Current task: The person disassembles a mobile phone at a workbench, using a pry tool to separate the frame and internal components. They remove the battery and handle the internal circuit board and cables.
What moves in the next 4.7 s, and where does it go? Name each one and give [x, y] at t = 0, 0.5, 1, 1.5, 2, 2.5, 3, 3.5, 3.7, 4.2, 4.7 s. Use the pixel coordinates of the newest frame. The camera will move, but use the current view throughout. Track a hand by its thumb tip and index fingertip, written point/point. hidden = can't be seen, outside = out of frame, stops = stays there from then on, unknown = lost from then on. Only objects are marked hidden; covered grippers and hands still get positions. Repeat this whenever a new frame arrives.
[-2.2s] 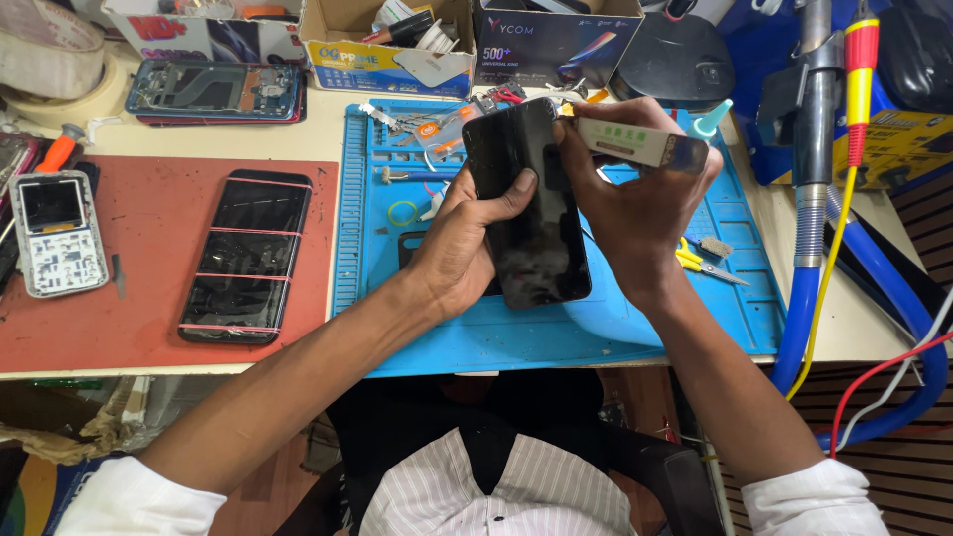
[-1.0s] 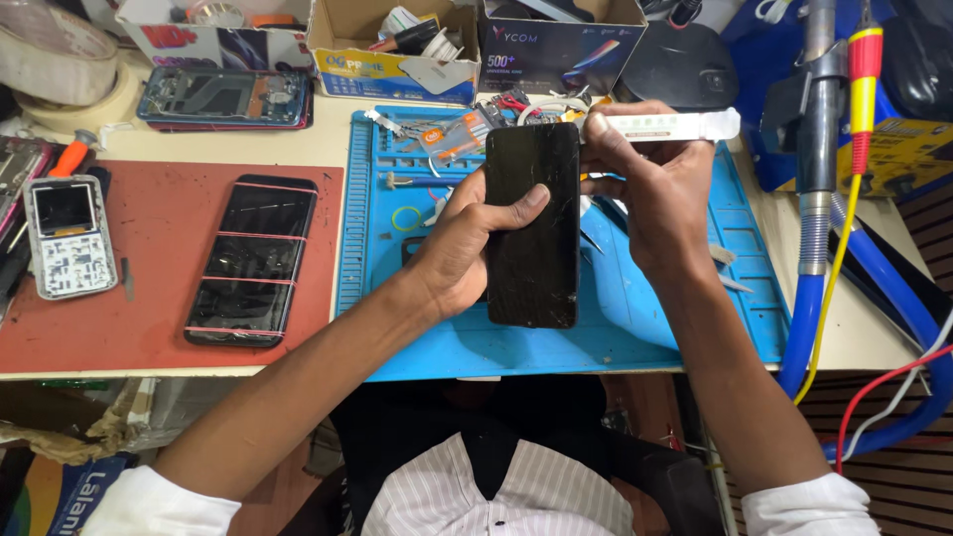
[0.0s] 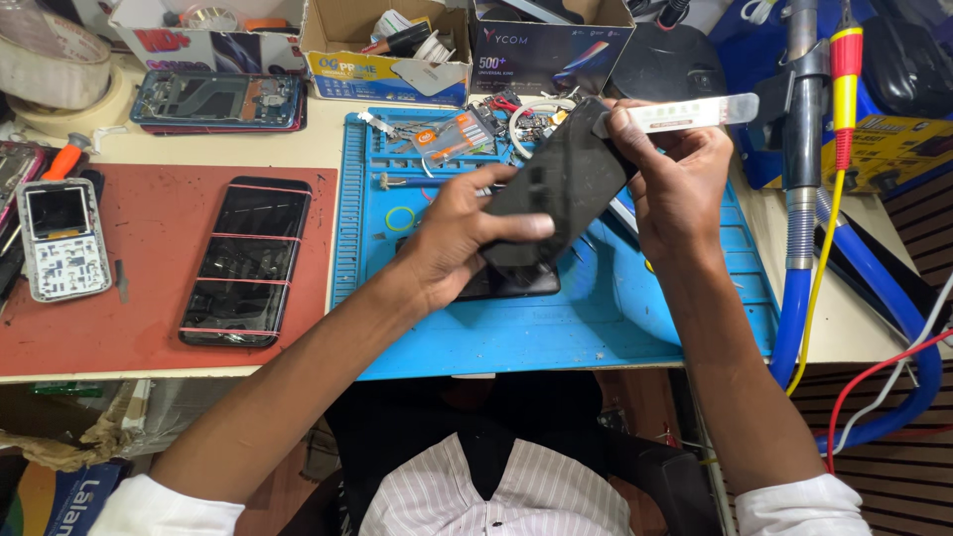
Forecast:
black smartphone body with battery: [555, 189] [491, 150] [472, 173] [467, 172] [470, 169] [472, 169] [474, 169] [478, 173] [471, 173] [442, 191] [436, 217]
phone midframe with silver panel: hidden hidden hidden hidden hidden hidden hidden hidden hidden [462, 186] [446, 176]
flat metal pry tool: [682, 113] [651, 173] [654, 204] [662, 213] [664, 217] [667, 218] [661, 225] [683, 208] [620, 175] hidden hidden
left hand: [545, 227]/[542, 185] [422, 114]/[428, 113] [418, 108]/[425, 115] [415, 111]/[409, 121] [425, 109]/[420, 114] [428, 104]/[432, 108] [432, 108]/[426, 114] [426, 110]/[430, 109] [409, 109]/[442, 122] [377, 112]/[423, 109] [359, 115]/[434, 102]
right hand: [618, 119]/[619, 104] [564, 178]/[580, 167] [582, 205]/[586, 188] [574, 196]/[593, 179] [576, 189]/[598, 175] [593, 190]/[606, 178] [580, 197]/[599, 182] [607, 191]/[606, 179] [588, 207]/[596, 167] [557, 203]/[533, 193] [489, 266]/[493, 215]

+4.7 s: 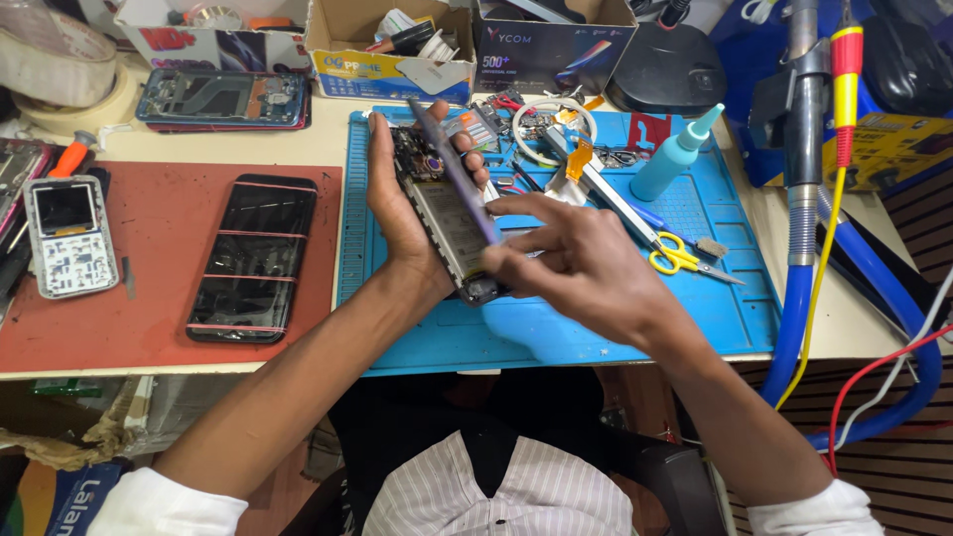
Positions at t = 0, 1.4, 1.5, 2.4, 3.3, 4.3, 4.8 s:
black smartphone body with battery: [444, 216] [452, 212] [451, 213] [419, 176] [459, 195] [436, 208] [444, 216]
phone midframe with silver panel: [454, 174] [521, 166] [521, 167] [563, 153] [564, 141] [521, 171] [514, 182]
left hand: [369, 114]/[443, 102] [382, 117]/[450, 97] [381, 112]/[451, 90] [349, 75]/[434, 67] [394, 74]/[505, 78] [435, 114]/[449, 87] [444, 135]/[464, 94]
right hand: [498, 264]/[500, 213] [584, 184]/[550, 186] [583, 185]/[546, 183] [621, 161]/[602, 148] [616, 152]/[595, 134] [580, 188]/[547, 178] [570, 195]/[552, 176]

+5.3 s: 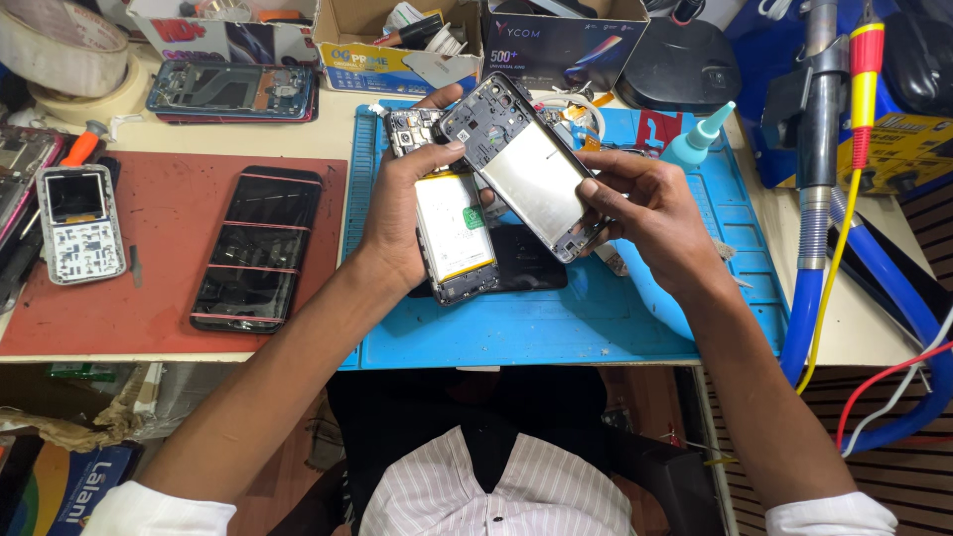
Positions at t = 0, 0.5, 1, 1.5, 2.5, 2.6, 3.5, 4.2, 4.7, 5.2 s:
black smartphone body with battery: [445, 208] [390, 169] [411, 190] [462, 222] [435, 209] [404, 197] [299, 190] [301, 206] [300, 219] [274, 212]
phone midframe with silver panel: [524, 168] [555, 145] [548, 140] [537, 165] [492, 154] [466, 144] [378, 144] [379, 165] [385, 181] [363, 173]
small grey-white plastic packet: [479, 196] [479, 196] [479, 196] [479, 196] [479, 196] [479, 196] [518, 133] [550, 138] [471, 179] [437, 158]
left hand: [456, 151]/[462, 89] [347, 91]/[361, 40] [412, 110]/[419, 80] [448, 115]/[471, 93] [427, 125]/[438, 66] [396, 109]/[413, 61] [286, 91]/[322, 55] [303, 110]/[336, 76] [310, 120]/[351, 84] [277, 112]/[325, 75]
right hand: [581, 184]/[570, 155] [613, 162]/[645, 90] [603, 168]/[617, 107] [604, 173]/[577, 159] [623, 148]/[592, 144] [608, 159]/[592, 149] [543, 154]/[530, 108] [556, 174]/[560, 104] [485, 201]/[455, 157] [454, 182]/[437, 128]

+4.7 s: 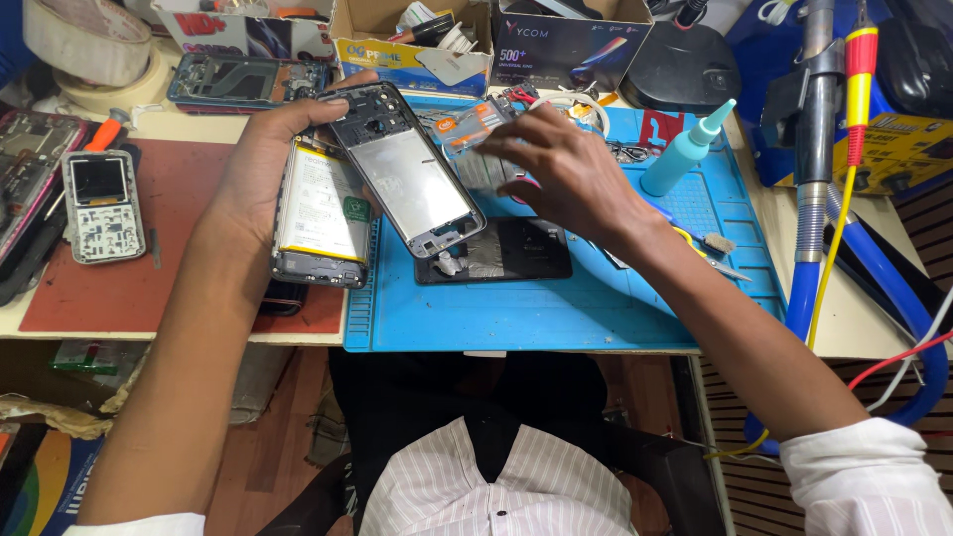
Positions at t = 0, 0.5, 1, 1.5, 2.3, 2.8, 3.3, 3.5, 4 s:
black smartphone body with battery: [323, 201] [300, 193] [314, 208] [337, 210] [357, 202] [431, 210] [448, 216] stops
phone midframe with silver panel: [404, 168] [384, 160] [399, 174] [421, 184] [437, 176] [518, 189] [529, 185] stops
small grey-white plastic packet: [485, 168] [453, 148] [452, 164] [452, 164] hidden hidden hidden hidden hidden
left hand: [337, 107]/[375, 76] [308, 98]/[352, 66] [328, 112]/[372, 85] [355, 122]/[397, 96] [375, 123]/[412, 87] [451, 152]/[483, 106] [463, 154]/[477, 104] [462, 156]/[479, 106] [462, 159]/[471, 108]
right hand: [497, 192]/[470, 148] [469, 171]/[455, 119] [510, 140]/[488, 114] [519, 180]/[513, 167] [594, 126]/[600, 126] [602, 141]/[603, 146] [580, 165]/[581, 162] [570, 173]/[568, 167] [589, 175]/[579, 164]

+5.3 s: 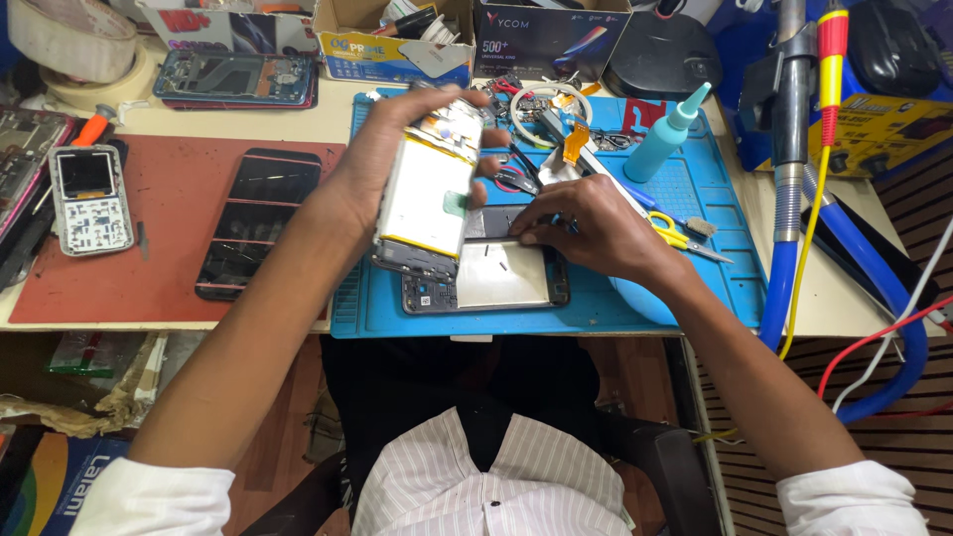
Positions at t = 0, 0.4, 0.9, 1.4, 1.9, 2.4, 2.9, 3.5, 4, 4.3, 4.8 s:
black smartphone body with battery: [432, 186] [451, 214] [426, 180] [421, 181] [389, 159] [384, 168] [369, 161] [358, 163] [344, 158] [346, 160] [394, 166]
flat metal pry tool: hidden hidden [565, 187] [581, 168] [584, 173] [588, 177] hidden hidden [606, 191] stops
blue-handled brush: [474, 151] [474, 151] [474, 151] [474, 151] [474, 151] hidden hidden [477, 141] [498, 124] [501, 121] [487, 174]
black tweezers: [538, 169] [538, 169] [538, 169] [538, 169] [541, 160] hidden hidden [576, 199] [576, 199] [576, 199] hidden
left hand: [450, 90]/[485, 103] [489, 125]/[529, 141] [467, 105]/[511, 113] [464, 111]/[499, 115] [429, 88]/[467, 88] [436, 102]/[471, 119] [408, 91]/[427, 115] [412, 79]/[407, 122] [392, 66]/[390, 99] [389, 69]/[393, 105] [436, 65]/[471, 95]
right hand: [527, 241]/[517, 230] [529, 239]/[519, 226] [569, 222]/[564, 201] [614, 185]/[595, 174] [568, 194]/[569, 171] [615, 166]/[606, 156] [499, 156]/[499, 155] [528, 154]/[522, 148] [532, 154]/[538, 145] [535, 151]/[546, 140] [537, 229]/[522, 201]

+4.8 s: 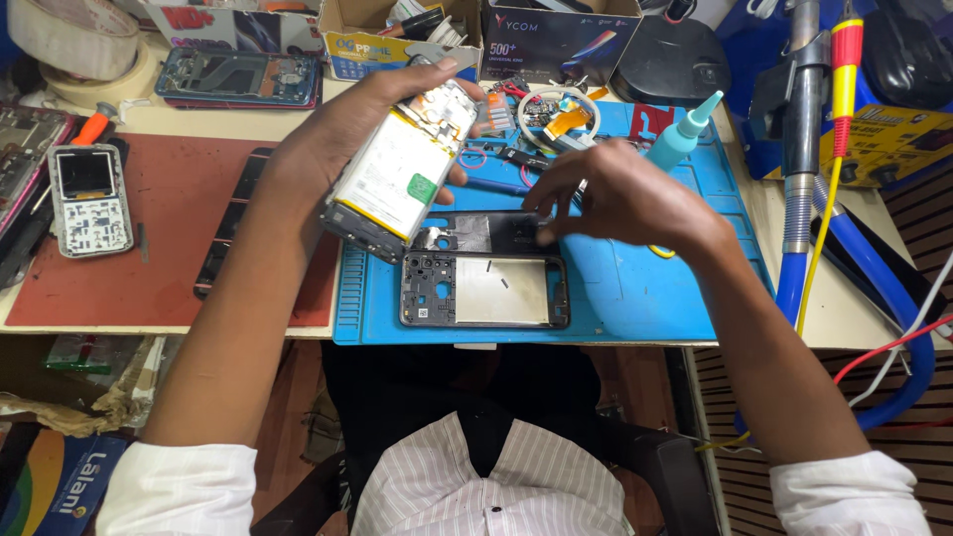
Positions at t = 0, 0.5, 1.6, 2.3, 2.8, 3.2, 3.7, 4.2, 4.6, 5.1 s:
black smartphone body with battery: [401, 170] [420, 171] [407, 164] [406, 162] [408, 164] [410, 167] [409, 168] [414, 167] [403, 159] [392, 135]
phone midframe with silver panel: [485, 290] [485, 290] [485, 290] [485, 290] [485, 290] [485, 290] [485, 290] [485, 275] [501, 246] [541, 149]
left hand: [447, 69]/[481, 99] [460, 82]/[490, 109] [430, 67]/[476, 86] [420, 60]/[465, 81] [425, 68]/[468, 87] [429, 68]/[468, 90] [426, 67]/[468, 87] [430, 67]/[470, 87] [416, 57]/[462, 78] [381, 33]/[432, 43]
right hand: [545, 236]/[530, 208] [525, 261]/[519, 246] [538, 248]/[531, 233] [518, 268]/[508, 251] [512, 268]/[513, 252] [521, 221]/[505, 211] [501, 261]/[497, 253] [502, 251]/[496, 227] [538, 213]/[525, 197] [573, 144]/[562, 119]

